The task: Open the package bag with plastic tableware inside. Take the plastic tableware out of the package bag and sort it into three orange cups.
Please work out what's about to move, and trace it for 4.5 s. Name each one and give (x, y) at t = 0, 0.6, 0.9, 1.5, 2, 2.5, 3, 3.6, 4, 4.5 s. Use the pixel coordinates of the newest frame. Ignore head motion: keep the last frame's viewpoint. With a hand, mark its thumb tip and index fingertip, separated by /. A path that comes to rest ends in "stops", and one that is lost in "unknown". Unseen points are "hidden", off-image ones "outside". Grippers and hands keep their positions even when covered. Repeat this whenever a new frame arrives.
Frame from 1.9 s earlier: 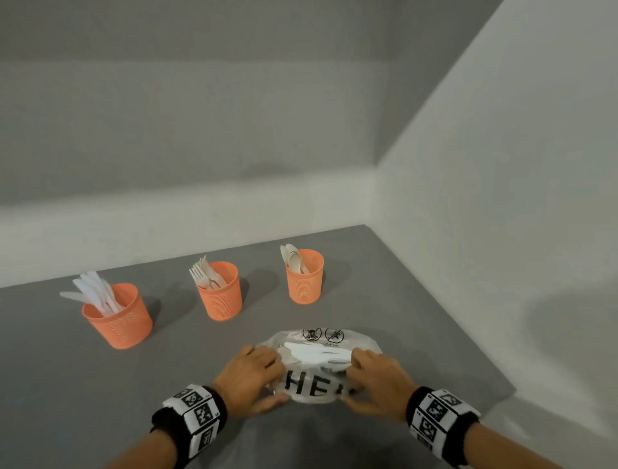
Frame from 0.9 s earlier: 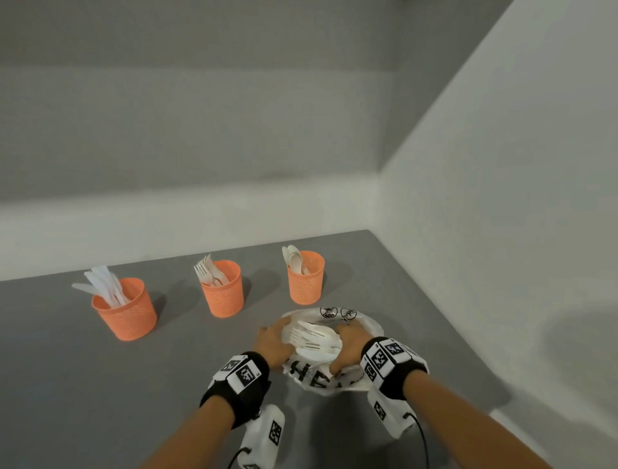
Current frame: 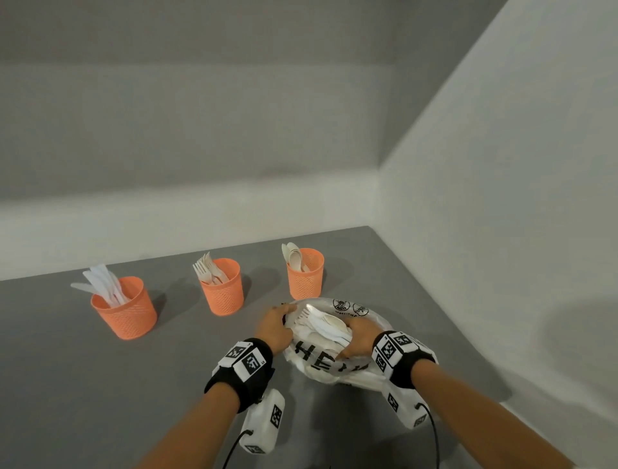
printed plastic bag: (336, 346) (342, 345) (347, 343) (337, 338) (362, 332) stops
bunch of white plastic cutlery: (326, 326) (330, 326) (345, 310) (344, 259) (235, 271) (178, 289) (197, 280) (201, 289) (200, 291) (209, 289)
few white plastic knives: hidden hidden hidden hidden hidden hidden hidden hidden (183, 282) (152, 285)
left hand: (287, 333)/(295, 306) (297, 333)/(298, 308) (307, 329)/(308, 303) (295, 312)/(298, 304) (215, 302)/(241, 304) (170, 308)/(183, 328) (170, 297)/(169, 304) (193, 282)/(181, 293) (185, 284)/(179, 293) (155, 272)/(157, 278)
right hand: (333, 359)/(332, 322) (341, 357)/(342, 334) (350, 337)/(357, 315) (327, 268)/(329, 266) (213, 278)/(217, 276) (150, 313)/(154, 306) (179, 290)/(182, 291) (181, 297)/(186, 290) (169, 282)/(197, 280) (191, 290)/(194, 290)

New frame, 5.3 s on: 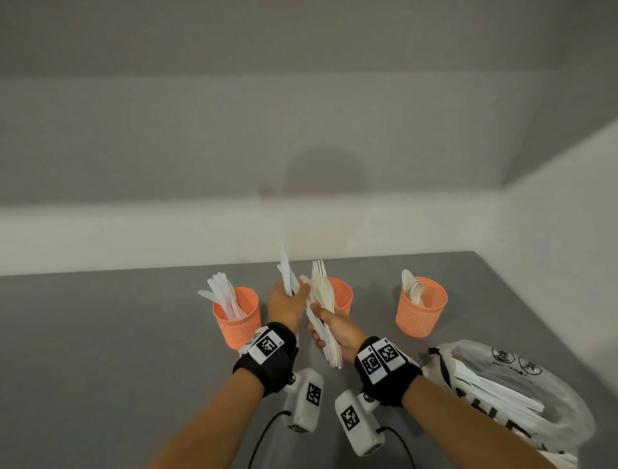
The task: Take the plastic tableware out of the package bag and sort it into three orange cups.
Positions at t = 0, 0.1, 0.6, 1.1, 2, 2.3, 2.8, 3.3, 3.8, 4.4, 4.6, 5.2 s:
bunch of white plastic cutlery: (325, 311) (324, 310) (325, 304) (323, 300) (304, 308) (303, 309) (319, 309) (326, 309) (318, 302) (315, 300) (317, 305) (335, 311)
few white plastic knives: (292, 290) (291, 289) (219, 256) (232, 288) hidden hidden hidden hidden hidden hidden hidden hidden
single white plastic knife: hidden hidden hidden hidden hidden hidden (302, 275) (283, 262) (234, 288) hidden hidden hidden
left hand: (302, 280)/(302, 281) (300, 286)/(303, 291) (228, 231)/(231, 259) (245, 273)/(237, 270) (317, 287)/(317, 292) (313, 280)/(304, 279) (296, 258)/(295, 270) (249, 229)/(248, 231) (225, 266)/(227, 254) (286, 261)/(291, 270) (303, 262)/(302, 276) (306, 257)/(307, 267)
right hand: (309, 302)/(307, 312) (308, 301)/(303, 309) (307, 294)/(319, 308) (302, 294)/(319, 311) (285, 315)/(303, 321) (288, 316)/(288, 321) (301, 310)/(303, 307) (309, 294)/(311, 308) (304, 294)/(300, 301) (304, 296)/(297, 297) (305, 304)/(296, 302) (325, 295)/(315, 305)

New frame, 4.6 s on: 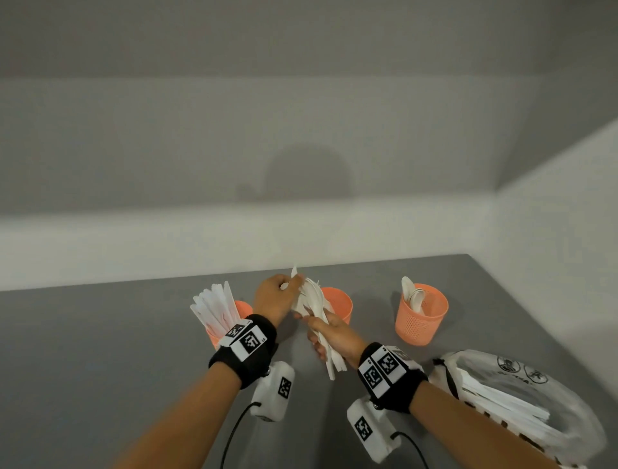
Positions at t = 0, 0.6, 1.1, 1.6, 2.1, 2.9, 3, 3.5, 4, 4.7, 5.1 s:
bunch of white plastic cutlery: (317, 319) (335, 325) (346, 322) (348, 323) (340, 305) (345, 307) (346, 308) (354, 325) (352, 331) (372, 329) (461, 281)
few white plastic forks: hidden (310, 289) (298, 312) (314, 326) (324, 320) (323, 319) (323, 320) (305, 317) (311, 314) (333, 315) (282, 295)
left hand: (301, 274)/(300, 289) (304, 269)/(304, 278) (315, 281)/(313, 290) (309, 294)/(325, 306) (347, 299)/(345, 303) (335, 303)/(339, 303) (341, 308)/(342, 305) (316, 291)/(316, 305) (341, 300)/(332, 310) (363, 297)/(358, 312) (291, 262)/(290, 279)
right hand: (304, 318)/(295, 317) (325, 309)/(315, 319) (335, 305)/(326, 316) (333, 310)/(324, 321) (344, 317)/(349, 311) (337, 323)/(342, 311) (336, 320)/(341, 311) (345, 302)/(338, 321) (351, 300)/(327, 328) (363, 317)/(355, 316) (448, 255)/(460, 269)

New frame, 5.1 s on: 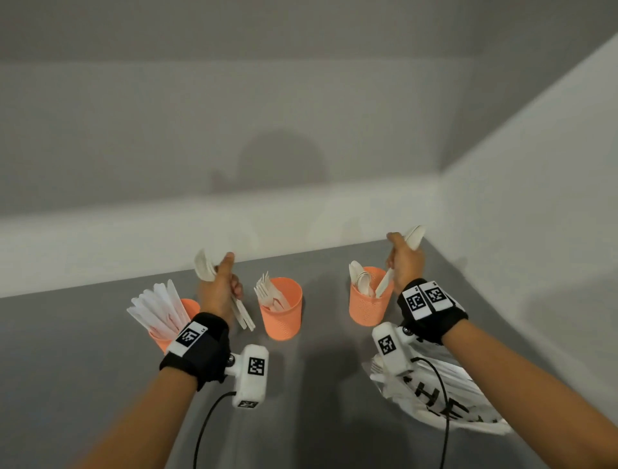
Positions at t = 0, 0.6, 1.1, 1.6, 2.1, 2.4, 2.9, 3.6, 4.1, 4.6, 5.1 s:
printed plastic bag: (439, 395) (439, 395) (439, 395) (439, 395) (439, 395) (439, 395) (447, 383) (446, 402) (446, 392) (442, 388) (437, 381)
bunch of white plastic cutlery: (402, 259) (392, 252) (386, 257) (378, 270) (370, 283) stops
few white plastic forks: (222, 288) (273, 265) (292, 276) (286, 281) (280, 287) stops
left hand: (231, 254)/(229, 271) (273, 233)/(278, 255) (305, 270)/(301, 256) (308, 284)/(286, 274) (343, 279)/(336, 253) (400, 329)/(404, 333) (401, 371)/(391, 340) (386, 365)/(398, 339) (381, 358)/(385, 330) (378, 359)/(382, 333) (379, 352)/(380, 328)
right hand: (387, 235)/(397, 248) (383, 235)/(386, 248) (377, 256)/(381, 242) (365, 255)/(370, 263) (386, 240)/(383, 263) (434, 338)/(435, 353) (437, 389)/(422, 343) (412, 398)/(407, 370) (408, 389)/(407, 351) (420, 379)/(416, 353) (427, 379)/(413, 350)

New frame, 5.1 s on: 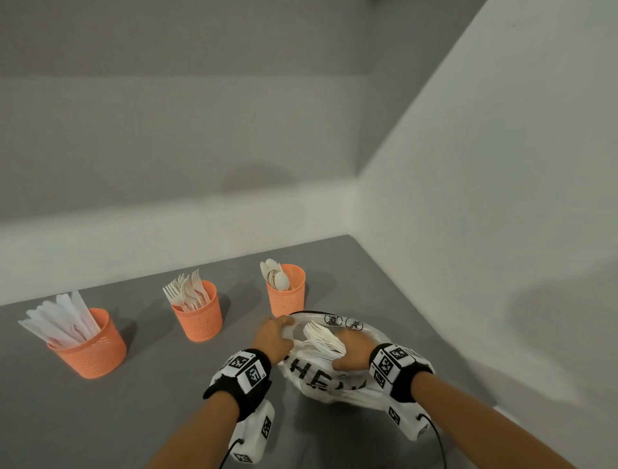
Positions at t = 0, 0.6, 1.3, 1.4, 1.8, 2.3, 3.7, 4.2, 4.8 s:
printed plastic bag: (334, 362) (336, 364) (336, 361) (335, 359) (331, 348) stops
bunch of white plastic cutlery: (324, 340) (329, 335) (339, 309) (347, 303) (313, 298) (177, 316) (161, 302) (141, 314) (133, 319)
left hand: (287, 342)/(291, 321) (289, 345)/(295, 327) (299, 334)/(303, 318) (296, 328)/(304, 320) (275, 319)/(293, 334) (175, 337)/(193, 337) (149, 344)/(141, 358) (127, 308)/(117, 322) (134, 296)/(132, 307)
right hand: (331, 362)/(323, 338) (333, 360)/(325, 344) (318, 327)/(332, 322) (323, 307)/(336, 305) (294, 272)/(295, 279) (132, 317)/(166, 284) (142, 315)/(141, 320) (115, 323)/(123, 312) (111, 333)/(112, 337)

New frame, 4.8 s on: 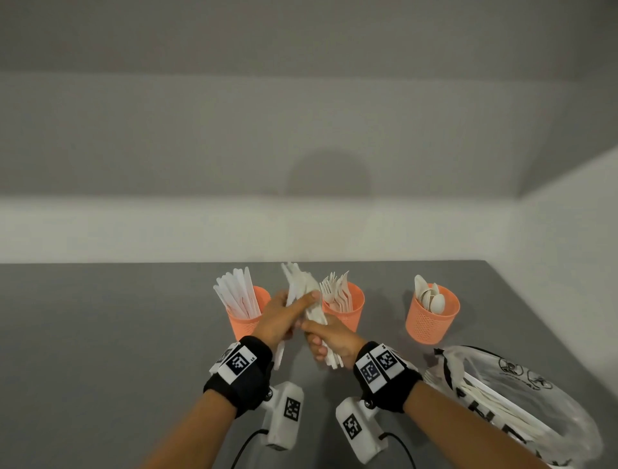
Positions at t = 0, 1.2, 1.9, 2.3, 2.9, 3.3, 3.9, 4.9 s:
bunch of white plastic cutlery: (313, 311) (309, 308) (321, 312) (325, 312) (330, 310) (338, 308) (345, 300) (335, 301)
small bunch of white plastic knives: (287, 314) (273, 289) (274, 298) (276, 301) (288, 303) (246, 300) (247, 279) (262, 290)
left hand: (321, 291)/(312, 300) (290, 285)/(295, 288) (293, 277)/(295, 285) (293, 279)/(294, 289) (286, 281)/(295, 290) (261, 276)/(252, 300) (260, 270)/(259, 267) (318, 285)/(319, 290)
right hand: (292, 320)/(291, 323) (293, 306)/(289, 308) (311, 303)/(300, 319) (311, 304)/(306, 317) (313, 303)/(309, 306) (328, 286)/(329, 316) (330, 301)/(324, 298) (328, 291)/(321, 297)

